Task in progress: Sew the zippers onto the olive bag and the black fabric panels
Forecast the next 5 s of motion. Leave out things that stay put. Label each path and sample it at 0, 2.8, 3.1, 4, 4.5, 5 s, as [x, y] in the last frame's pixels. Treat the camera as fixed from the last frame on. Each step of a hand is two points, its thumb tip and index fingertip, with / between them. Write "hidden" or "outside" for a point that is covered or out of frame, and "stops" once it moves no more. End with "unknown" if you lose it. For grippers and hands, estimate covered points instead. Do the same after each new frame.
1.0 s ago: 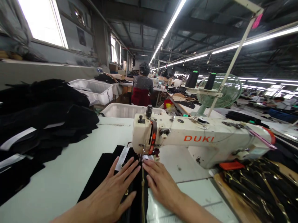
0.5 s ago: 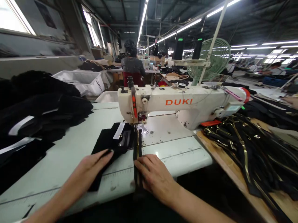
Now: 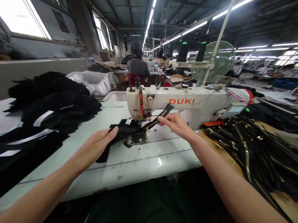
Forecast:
black zipper with gold teeth: [155, 121] [142, 145] [141, 135] hidden hidden [142, 147]
right hand: [157, 118]/[159, 127] [151, 139]/[137, 134] [141, 138]/[138, 135] unknown

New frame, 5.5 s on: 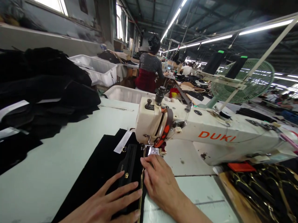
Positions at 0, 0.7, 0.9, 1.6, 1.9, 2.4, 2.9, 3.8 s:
black fabric panel with white label and gold fitting: [109, 177] [110, 170] [112, 165] [112, 167] [112, 169] [107, 179] [110, 164] [115, 146]
black zipper with gold teeth: [142, 185] [142, 183] [144, 176] [142, 158] [144, 181] [141, 186] [142, 181] [144, 158]
left hand: [122, 219]/[143, 217] outside/[148, 196] [130, 210]/[149, 197] unknown
right hand: [146, 171]/[139, 160] [150, 158]/[148, 151] [149, 161]/[148, 160] [148, 151]/[146, 143] [151, 150]/[147, 144] [151, 143]/[151, 144] [149, 165]/[142, 155] [149, 177]/[140, 176]

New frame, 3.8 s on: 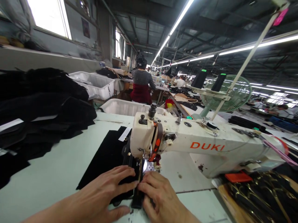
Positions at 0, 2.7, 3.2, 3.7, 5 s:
black fabric panel with white label and gold fitting: [109, 162] hidden [181, 195] outside outside
black zipper with gold teeth: [140, 173] hidden [144, 184] [137, 214] outside
plain black fabric panel: hidden [37, 119] [18, 175] [96, 222] outside
left hand: [123, 211]/[140, 183] [53, 108]/[50, 105] [30, 155]/[60, 145] outside/[127, 211] [99, 182]/[109, 166]

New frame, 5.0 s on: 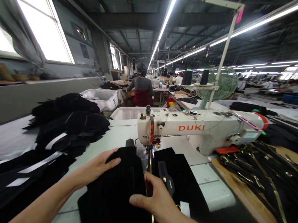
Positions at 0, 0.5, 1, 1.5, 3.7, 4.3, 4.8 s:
black fabric panel with white label and gold fitting: [179, 183] [177, 179] [172, 172] [171, 171] [169, 157] stops
black zipper with gold teeth: [151, 180] [152, 179] [150, 178] [151, 174] [149, 164] stops
plain black fabric panel: [116, 186] [125, 181] [126, 178] [125, 174] [129, 166] stops
left hand: [123, 157]/[127, 152] [138, 183]/[145, 166] [142, 180]/[149, 163] [143, 186]/[152, 165] [140, 173]/[150, 164] [140, 176]/[150, 164] [139, 180]/[150, 155]
right hand: [128, 202]/[135, 186] [146, 181]/[146, 179] [153, 180]/[148, 167] [152, 179]/[149, 168] [153, 164]/[150, 161] [154, 165]/[148, 159] [151, 159]/[148, 152]

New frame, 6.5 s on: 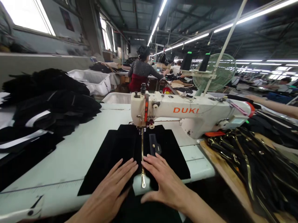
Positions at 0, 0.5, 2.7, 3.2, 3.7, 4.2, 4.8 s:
black fabric panel with white label and gold fitting: [165, 155] [164, 156] [162, 142] [161, 136] stops
black zipper with gold teeth: [142, 155] [142, 156] [140, 141] [140, 134] stops
plain black fabric panel: [114, 161] [111, 163] hidden [117, 135] [119, 132] stops
right hand: [138, 207]/[140, 165] [146, 179]/[137, 167] [139, 155]/[137, 154] [141, 144]/[137, 144] [144, 141]/[139, 137] [142, 141]/[140, 138] [145, 140]/[144, 135]

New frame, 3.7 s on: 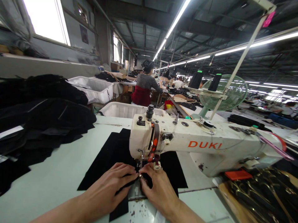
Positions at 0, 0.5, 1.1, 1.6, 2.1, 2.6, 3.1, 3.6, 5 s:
black fabric panel with white label and gold fitting: [169, 170] [168, 171] [168, 169] [167, 167] [169, 164] [167, 168] [168, 168] [167, 164] [166, 161]
plain black fabric panel: [112, 164] [112, 164] [111, 164] [112, 167] [111, 167] [111, 166] [111, 164] [111, 157] [113, 157]
left hand: [129, 184]/[142, 178] [132, 189]/[143, 179] [130, 192]/[142, 180] [131, 190]/[143, 180] [130, 188]/[142, 180] [130, 183]/[141, 178] [121, 187]/[141, 181] [124, 179]/[143, 172] [131, 166]/[139, 155]
right hand: [144, 179]/[139, 171] [142, 177]/[140, 173] [146, 176]/[144, 167] [147, 169]/[146, 160] [152, 167]/[151, 158] [141, 174]/[138, 173] [141, 174]/[138, 173] [144, 170]/[138, 169] [149, 164]/[145, 162]

